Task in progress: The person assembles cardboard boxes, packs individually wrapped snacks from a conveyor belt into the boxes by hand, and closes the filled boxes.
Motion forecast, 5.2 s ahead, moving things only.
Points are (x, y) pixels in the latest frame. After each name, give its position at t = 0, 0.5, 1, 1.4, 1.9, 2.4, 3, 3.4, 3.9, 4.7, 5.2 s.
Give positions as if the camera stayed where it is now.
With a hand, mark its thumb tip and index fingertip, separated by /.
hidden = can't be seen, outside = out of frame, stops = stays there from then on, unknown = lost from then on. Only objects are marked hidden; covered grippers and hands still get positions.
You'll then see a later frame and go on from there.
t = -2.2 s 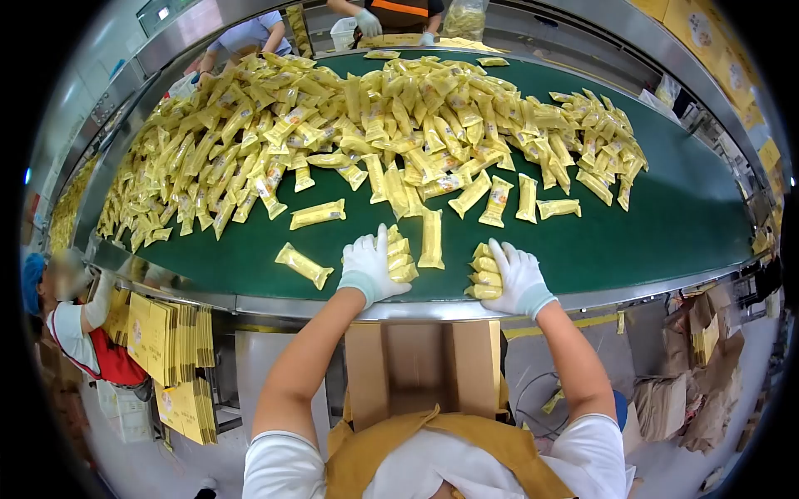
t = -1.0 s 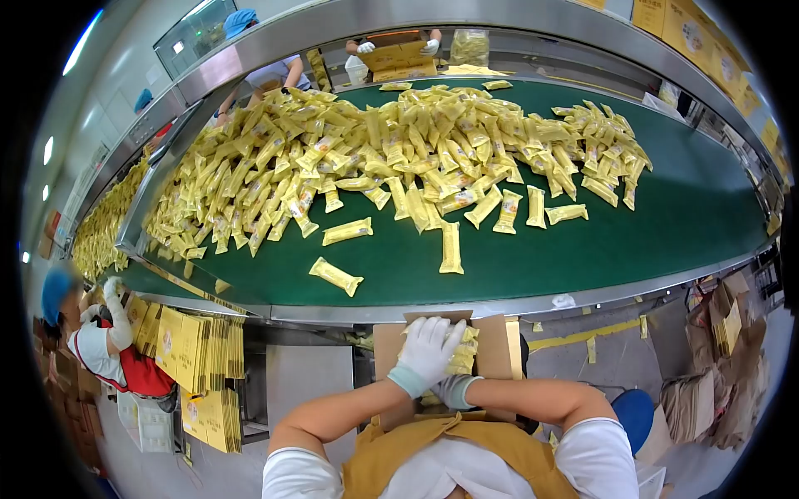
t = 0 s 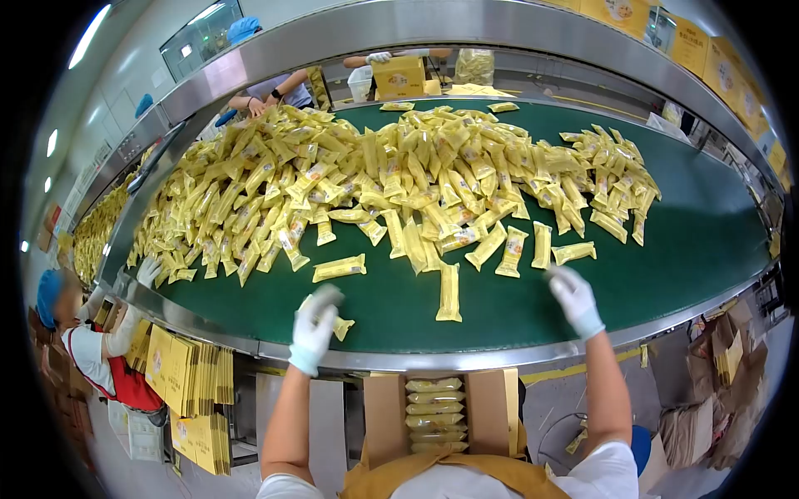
bunch of yellow wrapped snacks: hidden hidden hidden hidden (356, 299) (363, 302) (386, 311) (368, 317) (364, 304) (355, 299) (331, 325)
bunch of yellow wrapped snacks: hidden hidden hidden hidden (524, 318) (488, 305) (522, 283) (514, 307) (534, 279) (520, 305) (478, 390)
left hand: (336, 310)/(337, 294) (423, 224)/(403, 208) (434, 277)/(426, 250) (383, 319)/(382, 290) (349, 303)/(339, 284) (372, 318)/(352, 306) (379, 334)/(374, 303) (378, 342)/(356, 303) (383, 317)/(368, 293) (373, 323)/(338, 283) (345, 330)/(336, 304)
right hand: (553, 284)/(549, 274) (487, 212)/(500, 201) (470, 267)/(484, 241) (496, 305)/(503, 278) (522, 336)/(534, 315) (479, 328)/(499, 313) (530, 292)/(533, 287) (511, 331)/(536, 289) (520, 287)/(537, 278) (515, 332)/(534, 283) (486, 417)/(479, 349)

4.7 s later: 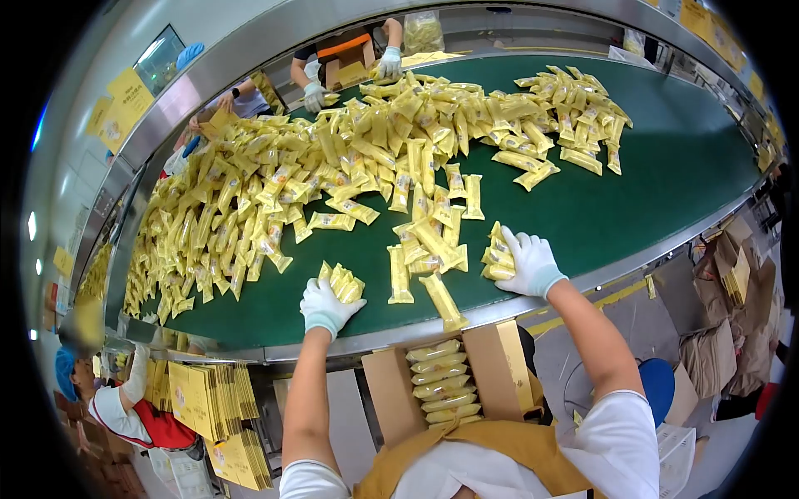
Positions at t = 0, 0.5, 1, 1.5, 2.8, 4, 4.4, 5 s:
bunch of yellow wrapped snacks: (341, 286) (321, 314) (452, 377) (447, 365) (437, 362) stops
bunch of yellow wrapped snacks: (501, 256) (463, 349) (440, 420) (442, 422) (447, 400) stops
bunch of yellow wrapped snacks: hidden hidden hidden hidden (357, 297) (444, 209) (380, 258) (373, 259)
bunch of yellow wrapped snacks: hidden hidden hidden hidden (517, 292) (445, 269) (492, 255) (493, 252)
left hand: (362, 304)/(320, 274) (331, 316)/(320, 294) (454, 407)/(446, 343) (446, 382)/(450, 337) (347, 318)/(344, 293) (436, 226)/(429, 211) (374, 274)/(369, 249) (363, 283)/(360, 271)
right hand: (501, 284)/(510, 231) (478, 375)/(455, 307) (429, 419)/(415, 399) (452, 419)/(438, 397) (532, 297)/(518, 284) (458, 270)/(453, 261) (515, 258)/(511, 251) (514, 258)/(508, 248)

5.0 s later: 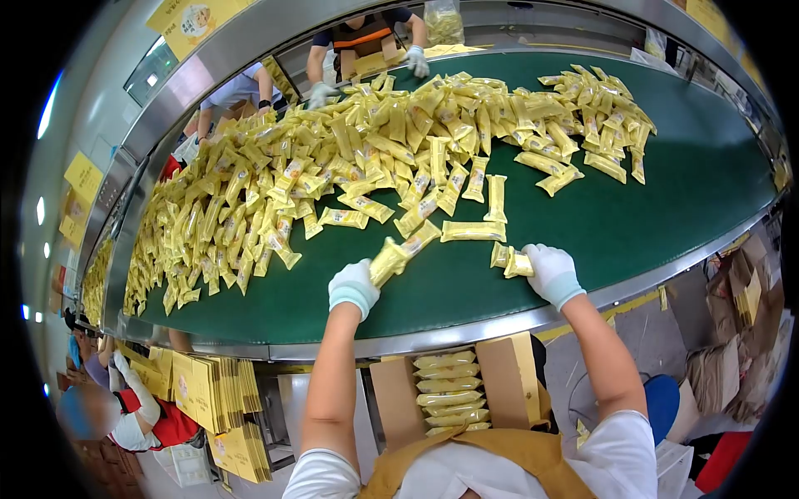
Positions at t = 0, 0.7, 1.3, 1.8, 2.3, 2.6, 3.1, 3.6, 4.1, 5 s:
bunch of yellow wrapped snacks: (386, 262) (408, 258) (394, 269) (393, 286) (433, 302) (463, 299) (423, 308) (378, 307) (458, 386) (444, 375)
bunch of yellow wrapped snacks: (512, 261) (512, 260) (512, 259) (517, 277) (500, 291) (491, 293) (496, 297) (463, 395) (449, 433) (464, 431)
left hand: (374, 287)/(371, 274) (391, 276)/(392, 258) (374, 276)/(385, 260) (396, 313)/(381, 263) (433, 331)/(428, 281) (458, 329)/(466, 280) (425, 328)/(410, 281) (387, 343)/(353, 291) (456, 418)/(447, 363) (476, 444)/(473, 391)
right hand: (533, 268)/(528, 257) (533, 272)/(528, 256) (531, 266)/(529, 255) (524, 307)/(528, 255) (508, 314)/(504, 265) (492, 315)/(489, 263) (501, 320)/(496, 270) (473, 418)/(456, 363) (457, 437)/(437, 421) (488, 434)/(477, 427)

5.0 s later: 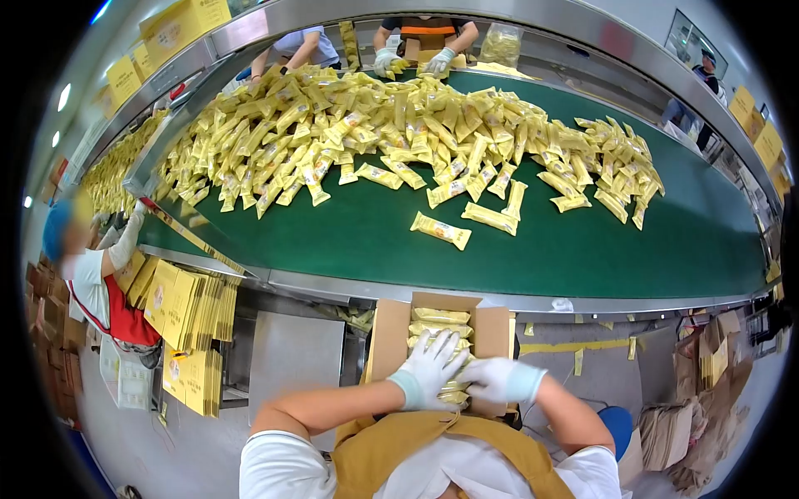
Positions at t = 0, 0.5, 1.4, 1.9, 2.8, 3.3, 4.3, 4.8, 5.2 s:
yellow cardboard box: (439, 356) (437, 360) (469, 131) outside (623, 12) stops
yellow cardboard box: hidden hidden (440, 355) (440, 355) (440, 355) (440, 355) (436, 356) (443, 357) (474, 371)
left hand: (455, 402)/(464, 349) (454, 395)/(461, 342) (416, 187)/(424, 161) outside (359, 300)/(335, 276) (359, 310)/(333, 284) (374, 342)/(355, 324) (400, 330)/(376, 322) (397, 393)/(429, 386)
right hand: (471, 390)/(461, 383) (459, 320)/(467, 310) (618, 156)/(588, 136) outside (698, 370)/(703, 137) (678, 411)/(658, 313) (493, 353)/(494, 327) (500, 343)/(512, 333) (572, 345)/(559, 324)

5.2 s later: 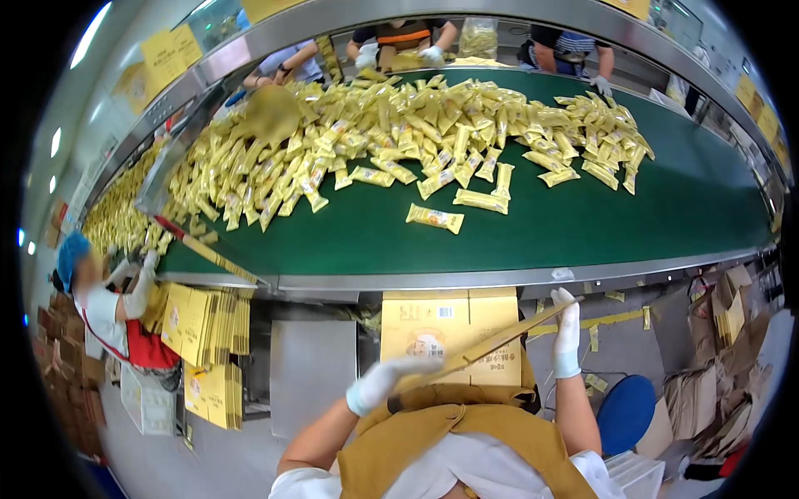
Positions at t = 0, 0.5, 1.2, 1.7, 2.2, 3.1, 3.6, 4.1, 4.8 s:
yellow cardboard box: (481, 347) (492, 339) (567, 247) (470, 289) (446, 318) (446, 318) (446, 318) (450, 325) (497, 332)
heap of yellow wrapped snacks: hidden hidden hidden (450, 135) (440, 138) (440, 164) (433, 185) (430, 197) (430, 197)
left hand: (402, 367)/(436, 362) (390, 298)/(405, 295) (400, 256)/(386, 235) (373, 222)/(368, 211) (374, 159)/(366, 153) (413, 159)/(415, 172) (389, 201)/(390, 188) (384, 292)/(377, 282) (426, 390)/(455, 385)
right hand: (573, 307)/(559, 290) (567, 337)/(565, 328) (616, 262)/(613, 258) (536, 249)/(531, 251) (509, 144)/(512, 139) (470, 139)/(468, 133) (482, 178)/(482, 165) (521, 291)/(523, 297) (565, 301)/(557, 292)

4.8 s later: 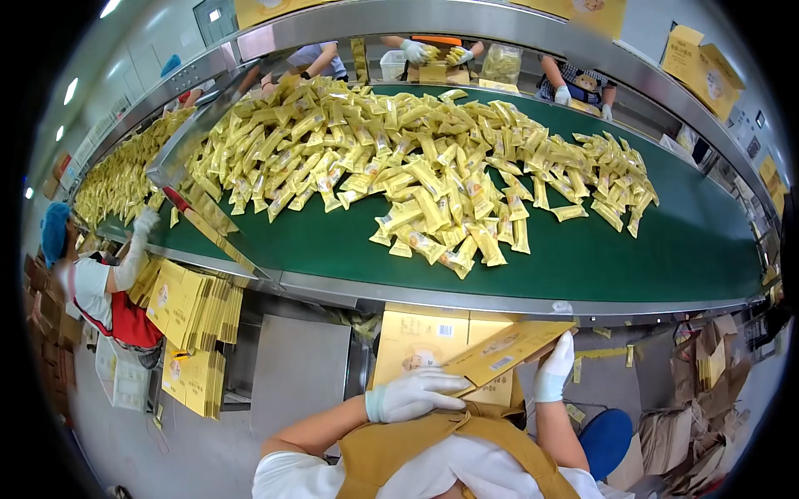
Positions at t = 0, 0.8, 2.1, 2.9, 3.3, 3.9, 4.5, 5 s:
yellow cardboard box: (499, 356) (451, 357) (471, 353) (452, 353) (444, 351) stops
left hand: (431, 405)/(458, 402) (456, 358)/(465, 344) (413, 338)/(449, 337) (425, 339)/(416, 334) (395, 337)/(383, 319) (436, 257)/(438, 219) (404, 271)/(407, 239) (467, 284)/(464, 264)
right hand: (566, 333)/(558, 324) (485, 405)/(479, 356) (526, 348)/(549, 312) (479, 349)/(497, 308) (492, 341)/(510, 315) (449, 261)/(455, 219) (490, 291)/(487, 248) (517, 270)/(533, 249)

